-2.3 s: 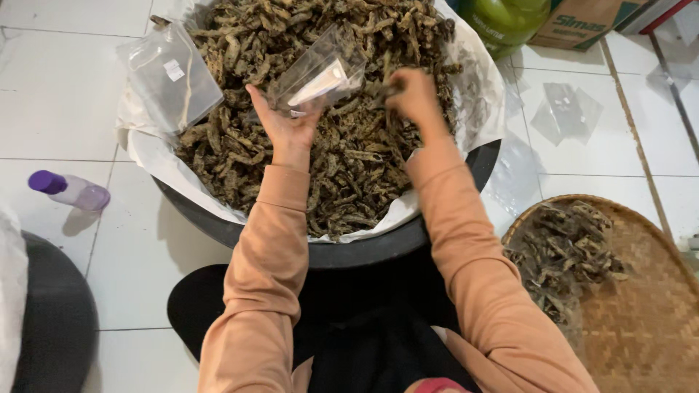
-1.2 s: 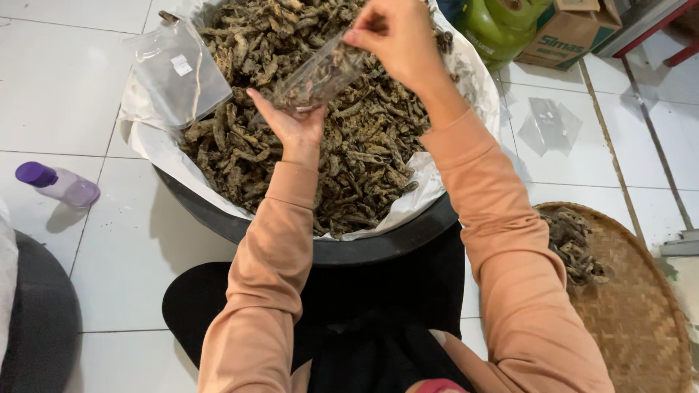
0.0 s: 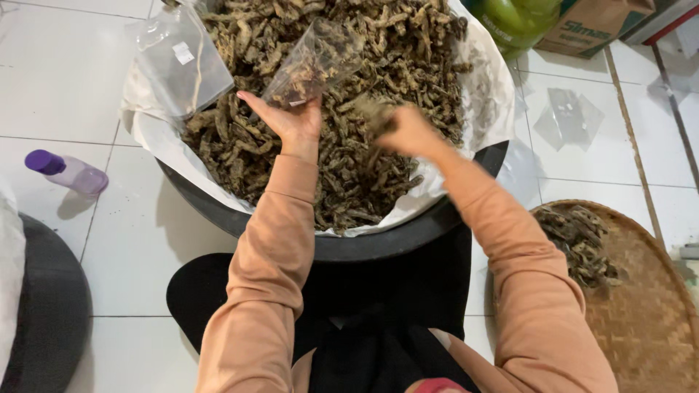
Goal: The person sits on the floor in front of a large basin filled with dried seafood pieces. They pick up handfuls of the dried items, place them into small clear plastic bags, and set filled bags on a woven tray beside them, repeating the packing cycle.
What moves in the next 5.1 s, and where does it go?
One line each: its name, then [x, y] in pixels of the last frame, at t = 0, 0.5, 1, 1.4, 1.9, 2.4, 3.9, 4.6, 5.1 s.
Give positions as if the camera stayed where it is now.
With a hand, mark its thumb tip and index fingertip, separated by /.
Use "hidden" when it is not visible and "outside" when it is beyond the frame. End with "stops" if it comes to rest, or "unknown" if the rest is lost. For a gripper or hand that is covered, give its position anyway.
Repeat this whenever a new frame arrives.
clear plastic bag: [312, 66] [309, 73] [306, 67] [316, 71] [309, 63] [316, 75] [311, 67] [288, 61] [313, 73]
handful of dried seafood: [374, 116] [352, 22] [343, 42] [341, 29] hidden hidden hidden hidden hidden
left hand: [237, 94]/[276, 64] [246, 98]/[286, 74] [261, 95]/[288, 67] [275, 81]/[306, 56] [257, 90]/[285, 59] [263, 73]/[284, 54] [276, 56]/[293, 48] [244, 63]/[261, 49] [284, 64]/[303, 55]
right hand: [375, 143]/[373, 131] [333, 39]/[336, 25] [352, 43]/[337, 25] [347, 63]/[352, 1] [359, 96]/[343, 69] [363, 98]/[362, 97] [345, 83]/[326, 69] [353, 125]/[353, 125] [350, 82]/[336, 56]

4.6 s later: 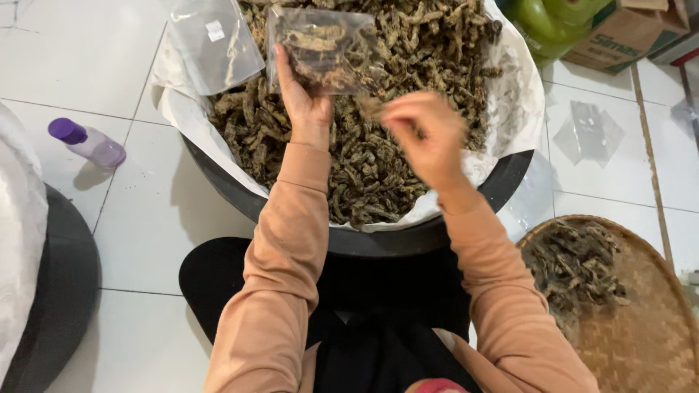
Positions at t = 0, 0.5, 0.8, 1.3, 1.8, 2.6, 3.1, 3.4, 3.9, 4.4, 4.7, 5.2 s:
clear plastic bag: [323, 51] [353, 66] [354, 62] [334, 55] [338, 57] [660, 203] [596, 318] stops
clear plastic bag: hidden hidden hidden hidden hidden [225, 38] [231, 34] [274, 68] [336, 21] [438, 22] [356, 46] [178, 57]
left hand: [276, 50]/[293, 37] [316, 54]/[335, 47] [310, 55]/[326, 46] [290, 52]/[312, 38] [294, 51]/[317, 39] [280, 72]/[282, 49] [229, 78]/[235, 77] [283, 34]/[276, 56] [349, 26]/[335, 34] [421, 97]/[440, 50] [379, 50]/[331, 7] [157, 58]/[98, 40]
right hand: [384, 123]/[385, 123] [390, 79]/[380, 51] [413, 84]/[412, 73] [395, 97]/[387, 87] [412, 96]/[410, 81] [617, 221]/[655, 203] [621, 308]/[636, 308] [615, 251]/[629, 244] [377, 76]/[369, 42] [448, 36]/outside [374, 77]/[364, 38] [319, 119]/[303, 82]

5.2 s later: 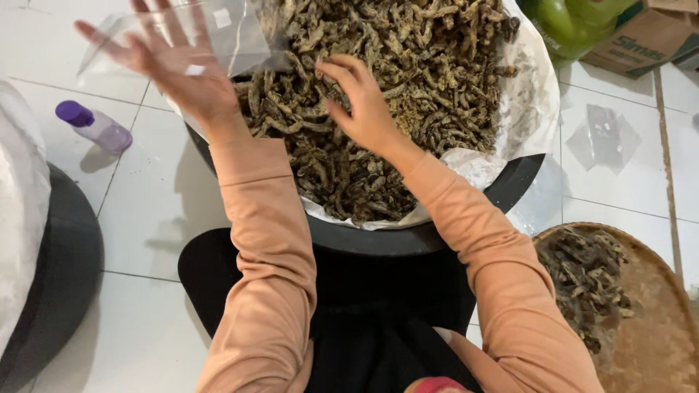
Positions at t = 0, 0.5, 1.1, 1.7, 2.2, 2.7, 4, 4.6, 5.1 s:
clear plastic bag: [175, 44] [321, 40] [339, 42] [342, 47] [309, 34] [308, 40] [332, 43] [334, 45] [342, 49]
handful of dried seafood: hidden hidden [469, 17] [365, 24] [312, 36] hidden hidden hidden hidden
handful of dried seafood: hidden hidden hidden hidden hidden hidden [435, 41] [385, 9] hidden
left hand: [151, 44]/[94, 23] [255, 39]/[278, 15] [282, 50]/[285, 52] [289, 53]/[325, 36] [255, 60]/[288, 37] [259, 58]/[289, 38] [273, 55]/[301, 41] [281, 66]/[317, 41] [289, 69]/[328, 48]
right hand: [321, 115]/[305, 75] [322, 116]/[319, 94] [475, 53]/[480, 21] outside [390, 20]/[396, 26] [370, 191]/[326, 152] [440, 41]/[425, 28] [384, 36]/outside [372, 51]/[366, 47]

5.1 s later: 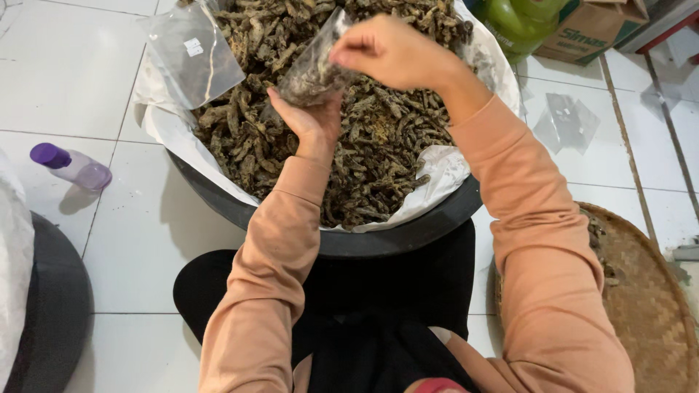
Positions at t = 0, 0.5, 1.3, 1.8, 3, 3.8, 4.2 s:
clear plastic bag: [317, 63] [314, 63] [291, 62] [297, 58] [434, 89] outside [591, 325]
left hand: [268, 88]/[302, 64] [254, 61]/[273, 37] [241, 61]/[257, 48] [251, 62]/[262, 51] [386, 69]/[401, 68] [506, 160]/[524, 123] [238, 155]/[245, 140]
right hand: [346, 63]/[339, 59] [340, 106]/[334, 62] [362, 112]/[336, 100] [351, 143]/[340, 129] [477, 103]/[471, 79] [677, 284]/outside [601, 340]/[628, 357]

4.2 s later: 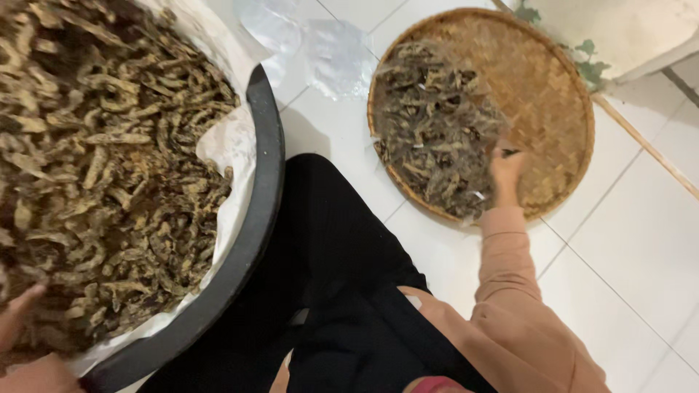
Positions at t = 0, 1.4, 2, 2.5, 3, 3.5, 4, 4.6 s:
clear plastic bag: [475, 136] [449, 153] [449, 153] [449, 153] hidden hidden hidden hidden
clear plastic bag: hidden outside [80, 201] outside outside outside [35, 224] outside
left hand: [56, 303]/[42, 286] outside [154, 213]/[50, 197] outside outside outside outside/[9, 251] outside
right hand: [495, 136]/[522, 131] [175, 204]/[147, 183] [136, 203]/[65, 180] [60, 358]/outside [73, 312]/outside [62, 257]/[25, 267] [8, 157]/outside [122, 273]/[49, 261]

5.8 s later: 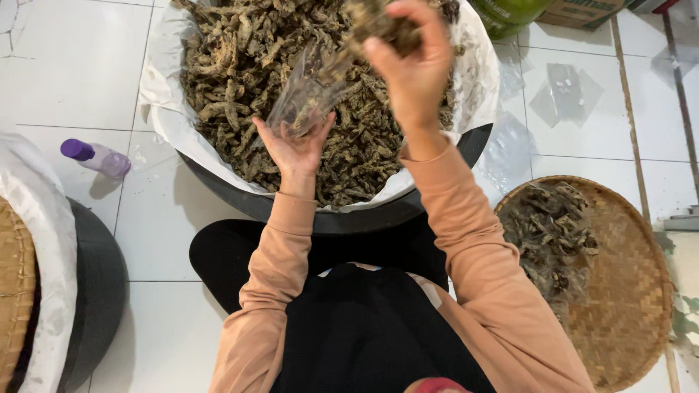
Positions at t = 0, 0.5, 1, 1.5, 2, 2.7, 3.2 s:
clear plastic bag: [304, 96] [305, 107] [299, 113] [293, 110] [279, 108] [185, 113] [227, 95]
handful of dried seafood: [377, 27] [337, 80] hidden hidden hidden hidden hidden
left hand: [254, 121]/[285, 107] [252, 129]/[283, 106] [241, 132]/[271, 103] [249, 116]/[257, 94] [242, 117]/[261, 98] [141, 135]/[150, 111] [186, 125]/[200, 100]
right hand: [367, 43]/[381, 19] [341, 95]/[327, 76] [338, 111]/[339, 94] [330, 142]/[311, 118] [297, 119]/[296, 106] [254, 174]/[213, 142] [308, 110]/[304, 101]

